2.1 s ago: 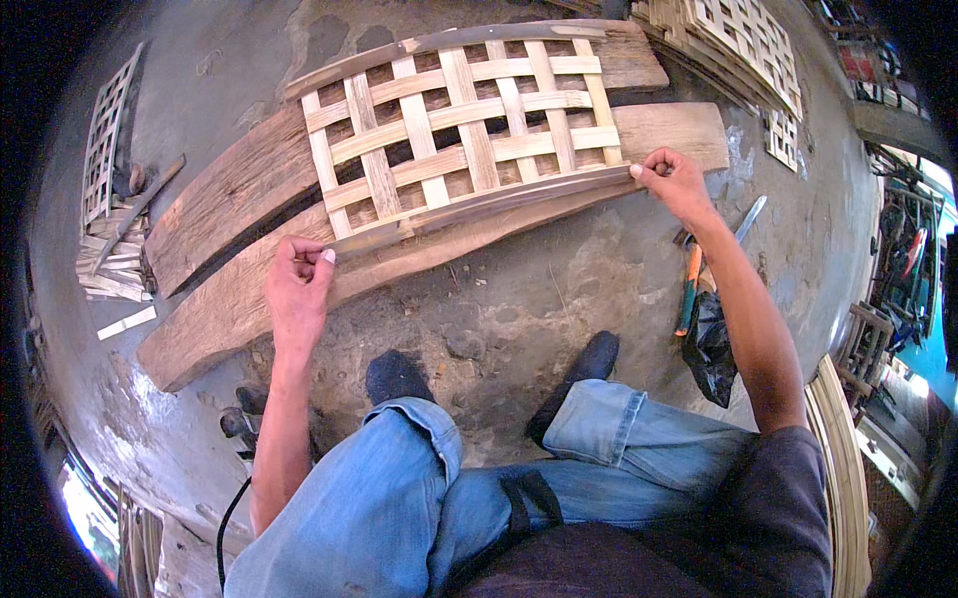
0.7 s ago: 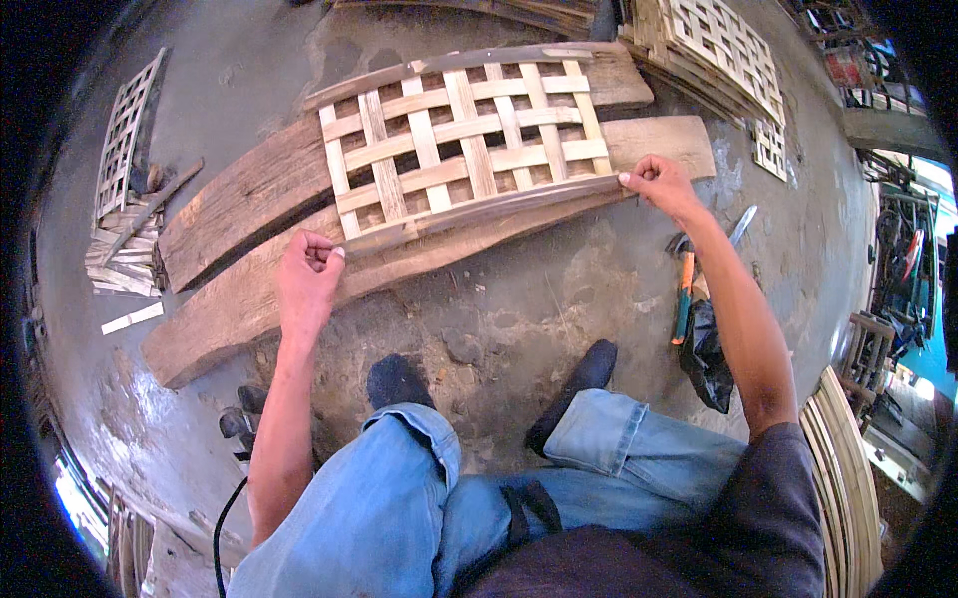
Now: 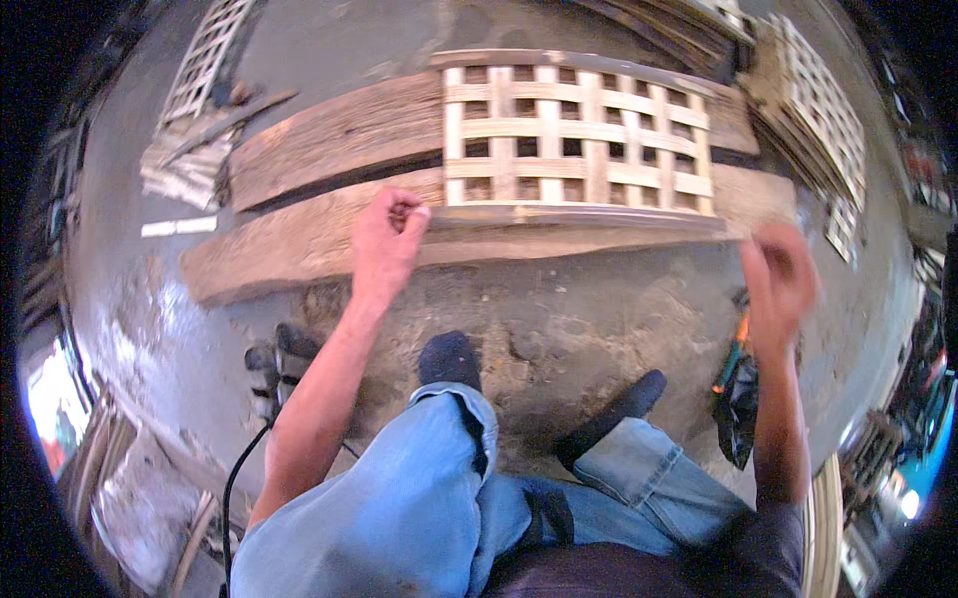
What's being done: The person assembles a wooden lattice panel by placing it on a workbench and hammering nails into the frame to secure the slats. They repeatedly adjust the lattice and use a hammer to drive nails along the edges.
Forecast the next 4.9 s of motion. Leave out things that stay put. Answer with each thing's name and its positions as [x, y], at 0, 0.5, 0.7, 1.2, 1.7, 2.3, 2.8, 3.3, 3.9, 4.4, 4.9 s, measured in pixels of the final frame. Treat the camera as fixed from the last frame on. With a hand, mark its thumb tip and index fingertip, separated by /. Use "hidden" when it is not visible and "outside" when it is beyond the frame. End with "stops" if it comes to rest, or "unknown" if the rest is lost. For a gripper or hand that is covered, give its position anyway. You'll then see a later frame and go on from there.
long bamboo edge strip: [584, 218] [581, 213] [577, 212] [570, 212] [590, 215] [564, 214] [614, 211] [612, 215] [611, 215] [614, 213] [545, 215]
left hand: [421, 209]/[414, 204] [418, 217]/[411, 204] [417, 220]/[411, 206] [415, 224]/[410, 209] [452, 236]/[445, 206] [461, 231]/[455, 204] [466, 233]/[458, 209] [461, 235]/[455, 210] [461, 231]/[455, 209] [465, 229]/[463, 213] [465, 227]/[459, 216]
right hand: [743, 248]/[749, 233] outside outside [517, 576]/outside [678, 165]/[692, 147] [614, 113]/[624, 86] [498, 218]/[502, 207] [484, 217]/[489, 209] [483, 221]/[485, 213] [486, 225]/[481, 211] [567, 198]/[562, 177]

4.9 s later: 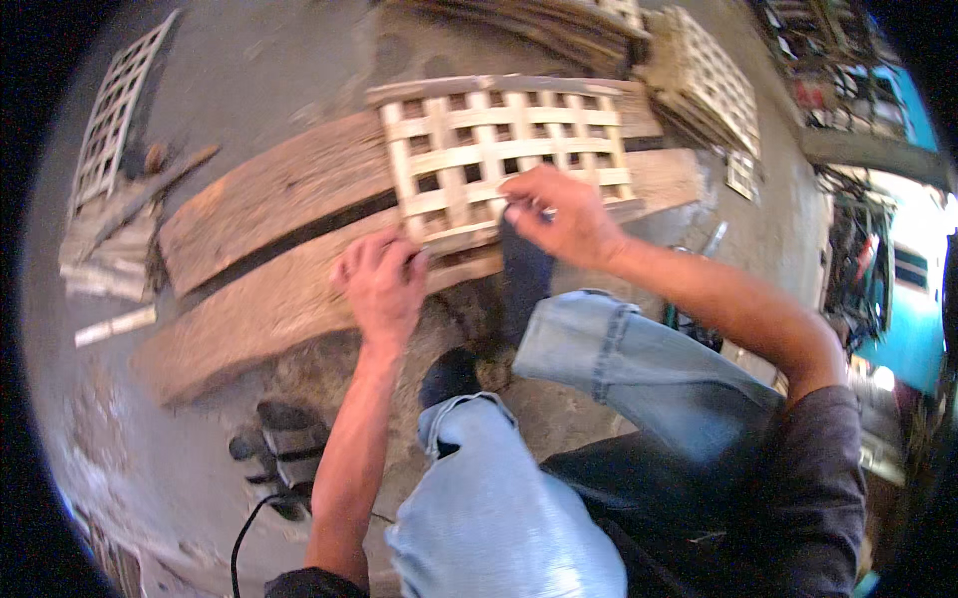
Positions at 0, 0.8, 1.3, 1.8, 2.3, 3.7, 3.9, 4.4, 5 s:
long bamboo edge strip: [491, 233] [492, 238] [495, 230] [558, 224] [558, 224] [558, 228] [554, 223] [479, 237] [492, 237]
claw hammer with orange and green handle: [673, 276] [678, 273] [494, 119] [495, 273] [490, 276] [499, 261] [492, 260] [516, 262] [513, 228]
right hand: [515, 217]/[507, 198] [674, 265]/[677, 270] [475, 69]/[484, 103] [480, 281]/[487, 266] [474, 282]/[482, 269] [475, 259]/[490, 255] [482, 266]/[486, 261] [485, 273]/[493, 265] [478, 244]/[494, 236]

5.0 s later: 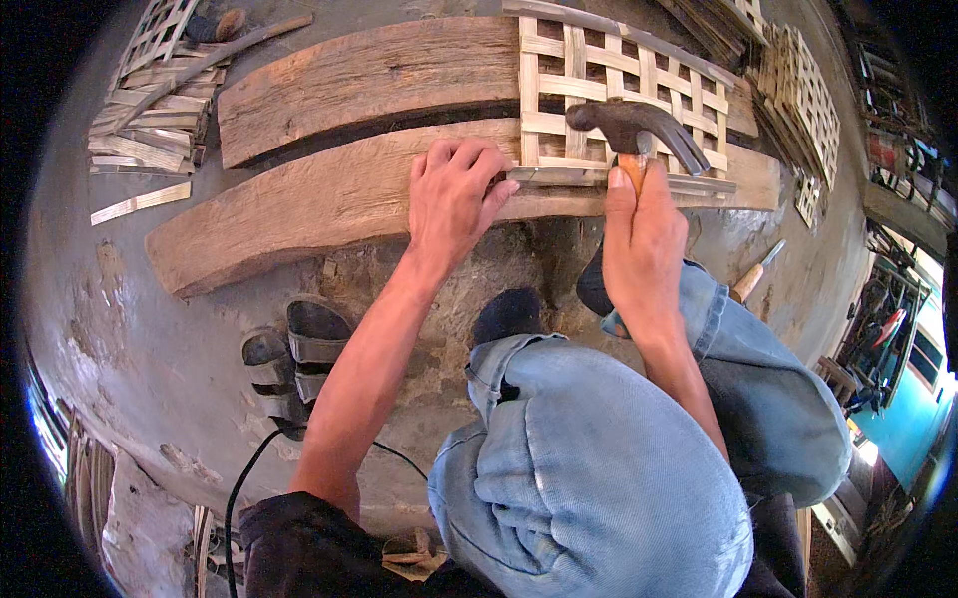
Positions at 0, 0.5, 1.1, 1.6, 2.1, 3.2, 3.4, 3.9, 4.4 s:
long bamboo edge strip: [602, 178] [664, 182] [632, 178] [632, 178] [675, 180] [668, 180] stops
claw hammer with orange and green handle: [632, 173] [580, 176] [587, 163] [587, 171] [589, 173] [578, 175] [588, 206] [587, 197] [593, 213]
left hand: [510, 190]/[503, 166] [509, 185]/[508, 159] [515, 181]/[507, 160] [511, 181]/[508, 159] [512, 181]/[507, 161] [525, 177]/[528, 161] [527, 181]/[524, 166] [523, 176]/[521, 162] [531, 176]/[531, 167]
right hand: [601, 177]/[615, 175] [543, 176]/[561, 169] [547, 163]/[570, 161] [545, 172]/[563, 165] [546, 170]/[560, 166] [550, 171]/[573, 161] [573, 203]/[581, 193] [577, 189]/[572, 197] [582, 209]/[576, 210]

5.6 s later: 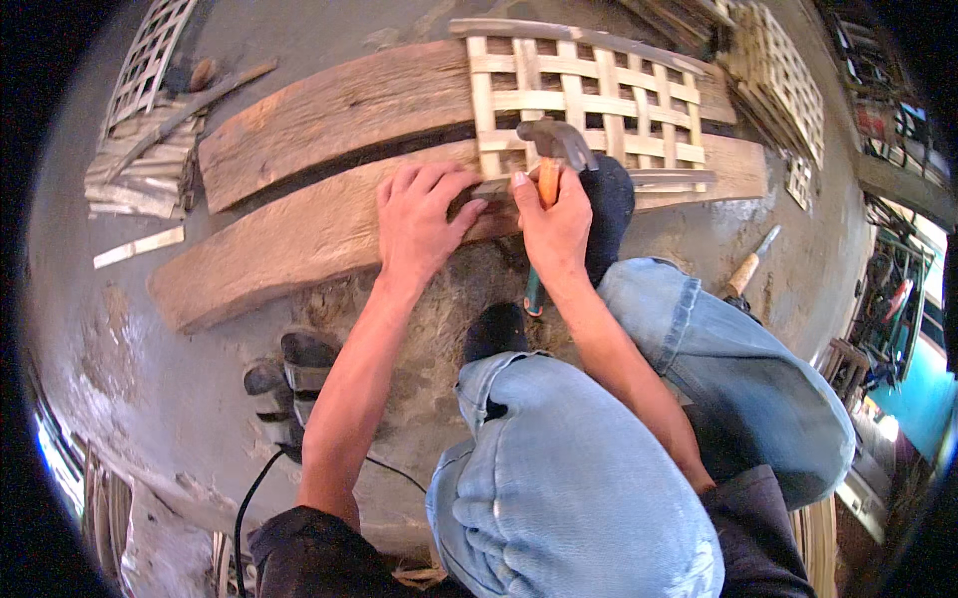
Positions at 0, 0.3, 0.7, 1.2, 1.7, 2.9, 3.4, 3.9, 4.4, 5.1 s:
long bamboo edge strip: [635, 179] [583, 182] [602, 176] [596, 180] [588, 179] [596, 177] [611, 180] [605, 176] [608, 178] [600, 178]
claw hammer with orange and green handle: [548, 188] [709, 126] [767, 189] [715, 199] [711, 196] [723, 198] [538, 176] [479, 179] [515, 176] [712, 363]
left hand: [475, 207]/[469, 178] [476, 204]/[470, 177] [460, 203]/[455, 179] [453, 205]/[441, 184] [446, 208]/[439, 185] [469, 203]/[461, 179] [469, 204]/[463, 178] [454, 207]/[451, 181] stops
right hand: [516, 177]/[535, 186] [704, 67]/[700, 92] [745, 165]/[755, 175] [698, 175]/[707, 186] [694, 180]/[701, 186] [695, 169]/[709, 183] [498, 186]/[506, 176] [478, 182]/[494, 173] [487, 203]/[506, 187] [744, 508]/[740, 422]

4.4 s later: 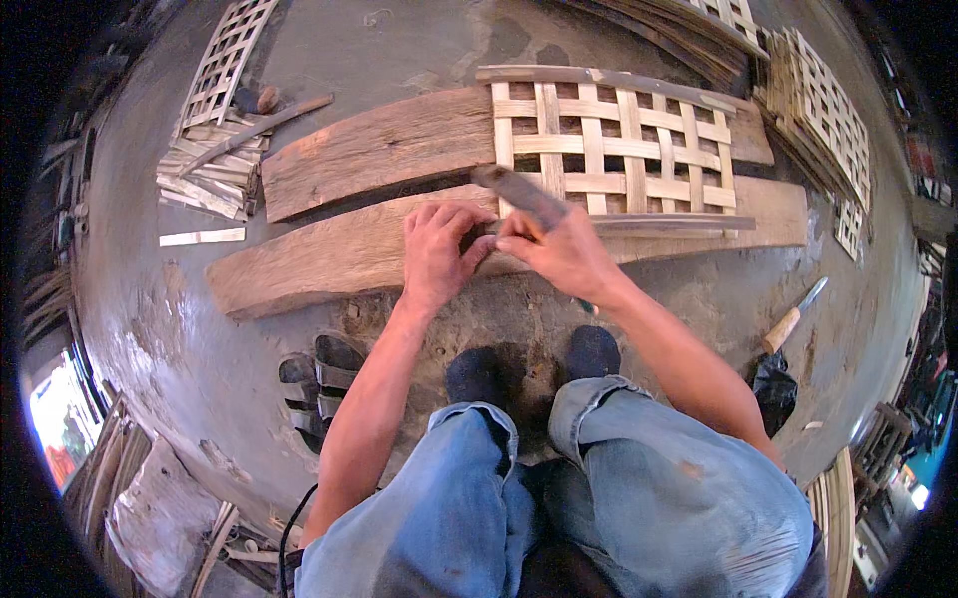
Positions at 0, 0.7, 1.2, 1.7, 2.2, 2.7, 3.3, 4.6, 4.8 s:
claw hammer with orange and green handle: [533, 217] [652, 413] [670, 472] [780, 242] [759, 251] [759, 255] [758, 257] [763, 255] [766, 246]
right hand: [505, 241]/[525, 227] [652, 578]/[673, 484] [612, 583]/[627, 534] [755, 215]/[768, 226] [741, 225]/[756, 235] stops

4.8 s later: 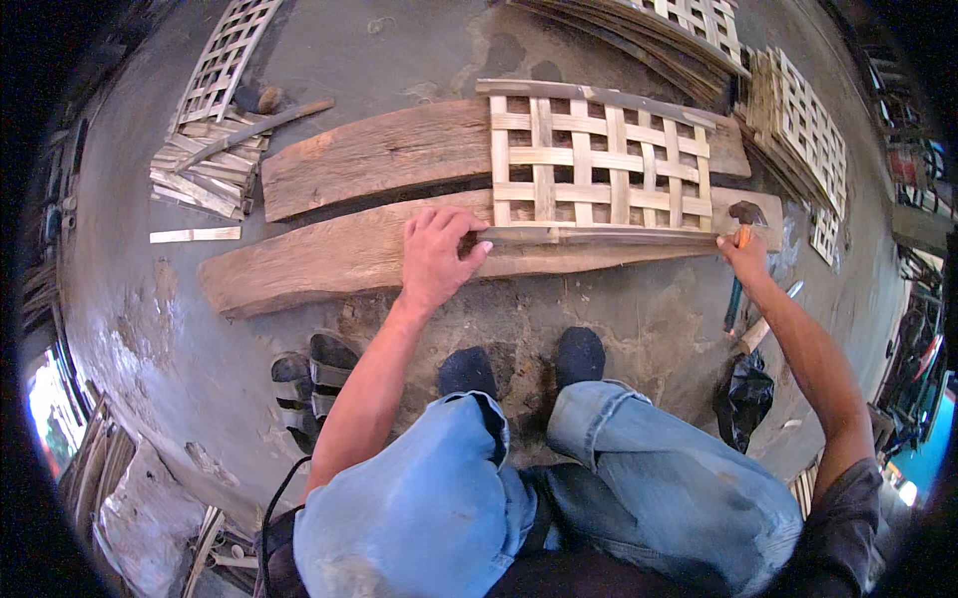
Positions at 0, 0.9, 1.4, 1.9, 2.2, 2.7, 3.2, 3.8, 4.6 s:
claw hammer with orange and green handle: [742, 251] [747, 259] [746, 261] [736, 263] [736, 263] [734, 262] [746, 265] [757, 261] [682, 256]
left hand: [483, 248]/[480, 227] [488, 248]/[483, 226] [485, 249]/[482, 228] [474, 249]/[468, 228] [472, 249]/[466, 229] [475, 248]/[469, 229] [490, 249]/[484, 228] [492, 252]/[486, 231] [400, 574]/[400, 558]
right hand: [718, 237]/[731, 246] [728, 237]/[739, 245] [727, 240]/[738, 254] [716, 240]/[732, 253] [715, 240]/[732, 255] [716, 240]/[731, 251] [722, 241]/[733, 253] [739, 237]/[745, 256] [664, 230]/[663, 267]

